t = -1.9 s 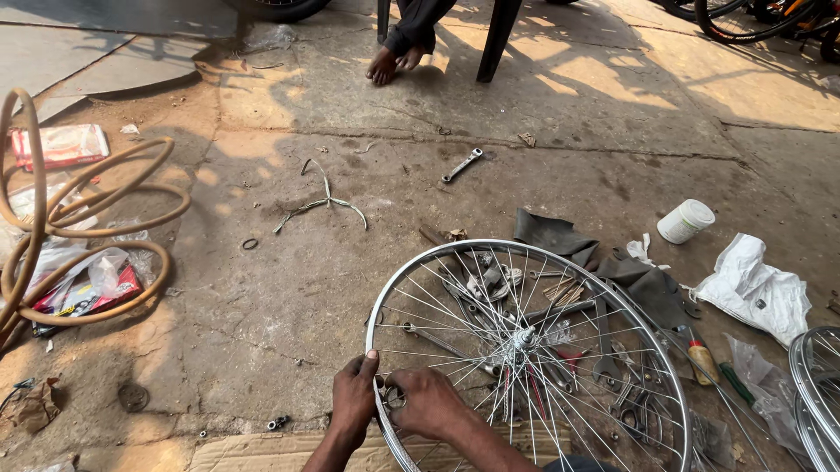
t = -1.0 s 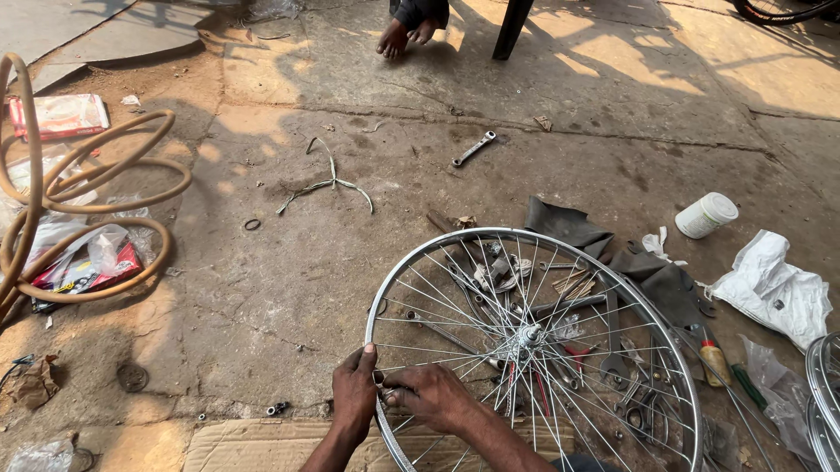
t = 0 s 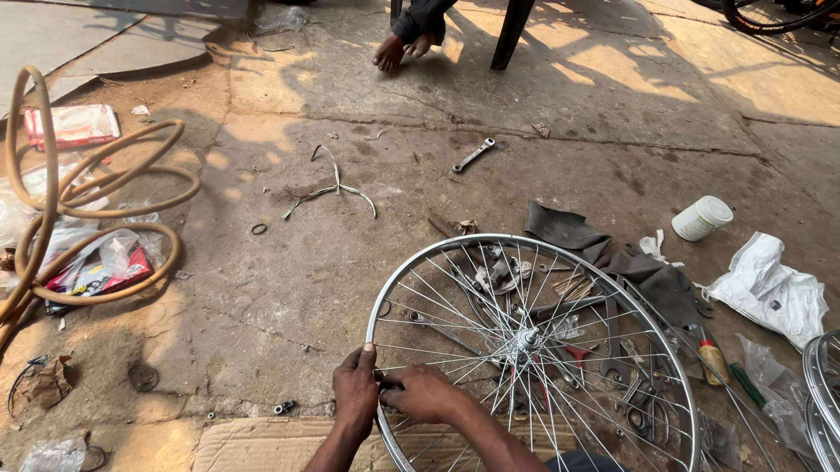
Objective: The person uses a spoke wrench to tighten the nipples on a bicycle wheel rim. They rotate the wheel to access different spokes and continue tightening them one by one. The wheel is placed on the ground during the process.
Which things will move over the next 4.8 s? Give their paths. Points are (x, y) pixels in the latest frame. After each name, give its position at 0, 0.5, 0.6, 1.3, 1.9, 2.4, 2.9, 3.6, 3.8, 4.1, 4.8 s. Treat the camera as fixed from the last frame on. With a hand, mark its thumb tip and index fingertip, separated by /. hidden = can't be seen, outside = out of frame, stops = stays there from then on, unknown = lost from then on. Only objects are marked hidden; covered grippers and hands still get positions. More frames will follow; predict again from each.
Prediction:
small round metal spoke wrench: (386, 384) (385, 385) (385, 382) (375, 373) (378, 390) (373, 371) (389, 386) (378, 383) (392, 387) (391, 388) (394, 414)
right hand: (389, 404)/(391, 386) (405, 400)/(400, 393) (407, 397)/(398, 391) (380, 376)/(392, 391) (388, 401)/(379, 385) (376, 380)/(388, 389) (401, 407)/(394, 377) (387, 389)/(380, 383) (403, 379)/(390, 372) (399, 382)/(397, 372) (389, 411)/(401, 412)

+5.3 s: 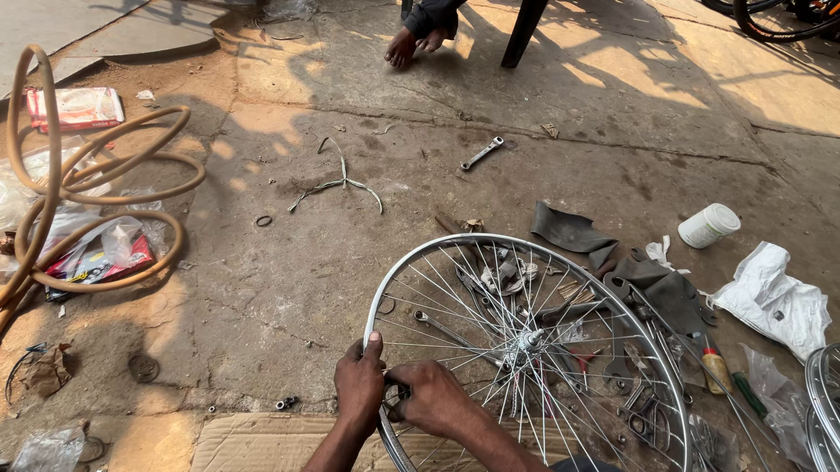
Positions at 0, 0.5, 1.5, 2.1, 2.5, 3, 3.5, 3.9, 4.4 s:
small round metal spoke wrench: (392, 396) (395, 373) (403, 407) (407, 402) (405, 403) (401, 403) (402, 403) (411, 402) (421, 433)
left hand: (373, 338)/(368, 349) (377, 339)/(387, 356) (392, 343)/(390, 355) stops
right hand: (394, 414)/(392, 389) (408, 378)/(407, 371) (401, 401)/(400, 401) (411, 407)/(410, 399) (404, 409)/(405, 403) (402, 422)/(407, 415) (404, 419)/(396, 405) (416, 405)/(411, 396) (424, 433)/(425, 430)

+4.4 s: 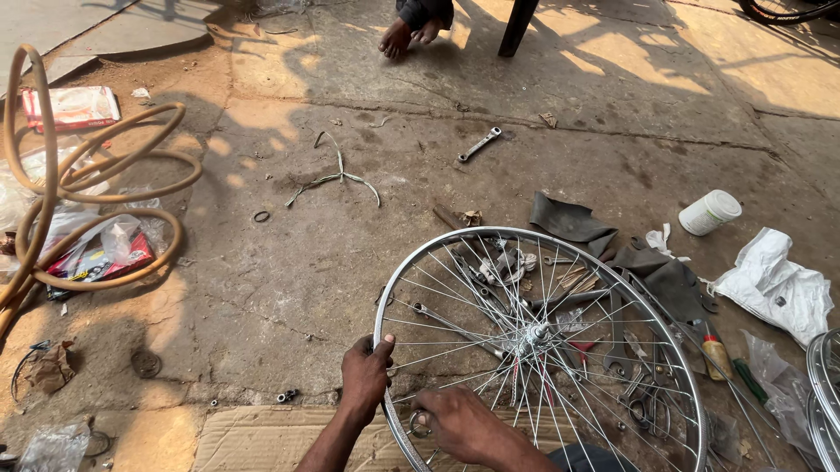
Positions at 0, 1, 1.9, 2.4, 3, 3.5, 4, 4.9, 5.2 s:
small round metal spoke wrench: (420, 423) (382, 352) (402, 371) (407, 373) (400, 398) (400, 402) (395, 403) (390, 358) (426, 365)
left hand: (391, 339)/(387, 345) (373, 322)/(375, 325) (365, 329)/(372, 335) (368, 326)/(379, 332) (380, 329)/(378, 332) (381, 333)/(381, 335) (372, 332)/(377, 336) (375, 330)/(371, 326) (392, 329)/(379, 313)
right hand: (423, 423)/(425, 420) (391, 367)/(395, 365) (411, 382)/(412, 379) (409, 389)/(407, 379) (402, 414)/(397, 396) (412, 415)/(413, 407) (422, 411)/(415, 406) (404, 352)/(396, 354) (437, 362)/(428, 356)

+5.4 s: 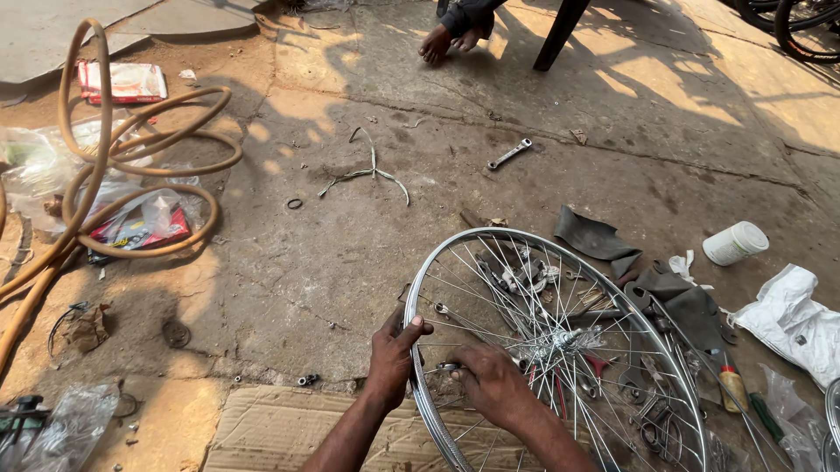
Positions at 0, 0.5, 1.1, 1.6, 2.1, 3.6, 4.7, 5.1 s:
small round metal spoke wrench: (449, 367) (424, 377) (441, 382) (404, 376) (410, 344) (421, 372) (444, 398) (419, 413)
left hand: (422, 320)/(406, 303) (408, 322)/(406, 316) (402, 344)/(399, 353) (386, 321)/(389, 326) (397, 321)/(402, 319) (399, 323)/(400, 322) (393, 338)/(398, 347) (395, 329)/(398, 340)
right hand: (456, 371)/(449, 361) (423, 400)/(421, 371) (461, 379)/(448, 379) (421, 384)/(408, 370) (419, 343)/(419, 336) (422, 374)/(418, 368) (462, 408)/(455, 396) (426, 411)/(426, 410)

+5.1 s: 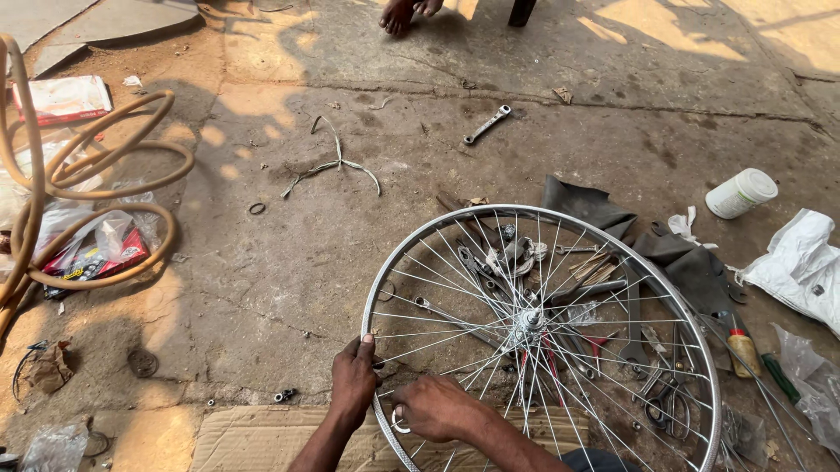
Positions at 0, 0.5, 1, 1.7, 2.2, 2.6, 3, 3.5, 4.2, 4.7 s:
silver spoked bicycle wheel: (530, 326) (528, 338) (527, 346) stops
small round metal spoke wrench: (400, 420) (377, 363) (370, 364) (368, 355) (385, 358) (391, 378) (377, 386) (382, 386) (375, 386) (389, 384)
left hand: (368, 335)/(376, 343) (362, 321)/(367, 323) (360, 342)/(370, 343) (348, 325)/(368, 335) (354, 329)/(364, 326) (357, 323)/(369, 327) (361, 324)/(367, 322) (363, 327)/(367, 328) stops
right hand: (407, 418)/(409, 414) (387, 372)/(379, 352) (386, 368)/(381, 353) (374, 368)/(380, 357) (386, 371)/(387, 351) (396, 385)/(394, 375) (379, 388)/(378, 372) (388, 401)/(389, 378) (378, 391)/(374, 384) (391, 387)/(386, 377)

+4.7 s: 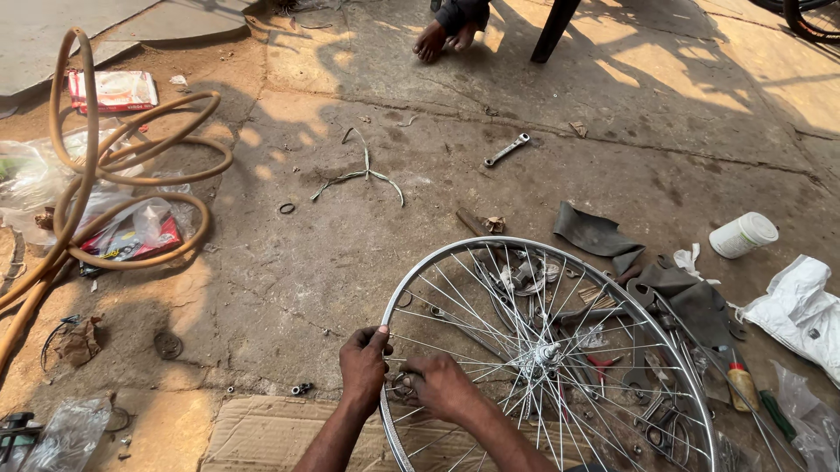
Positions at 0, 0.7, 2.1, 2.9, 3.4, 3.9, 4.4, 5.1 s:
silver spoked bicycle wheel: (541, 358) (542, 357) (543, 354) (547, 316) (601, 331) (560, 311) (568, 295) (510, 297)
small round metal spoke wrench: (406, 384) (405, 415) (436, 402) hidden hidden hidden hidden hidden
left hand: (384, 329)/(385, 334) (395, 338)/(386, 324) (399, 332)/(391, 323) (625, 364)/(557, 228) (589, 341)/(569, 302) (493, 350)/(489, 302) (510, 288)/(490, 305) (445, 293)/(439, 307)
right hand: (408, 387)/(403, 378) (407, 414)/(406, 411) (430, 415)/(435, 406) outside/(524, 466) (659, 342)/(634, 339) (576, 315)/(561, 318) (563, 285)/(547, 289) (530, 306)/(521, 303)

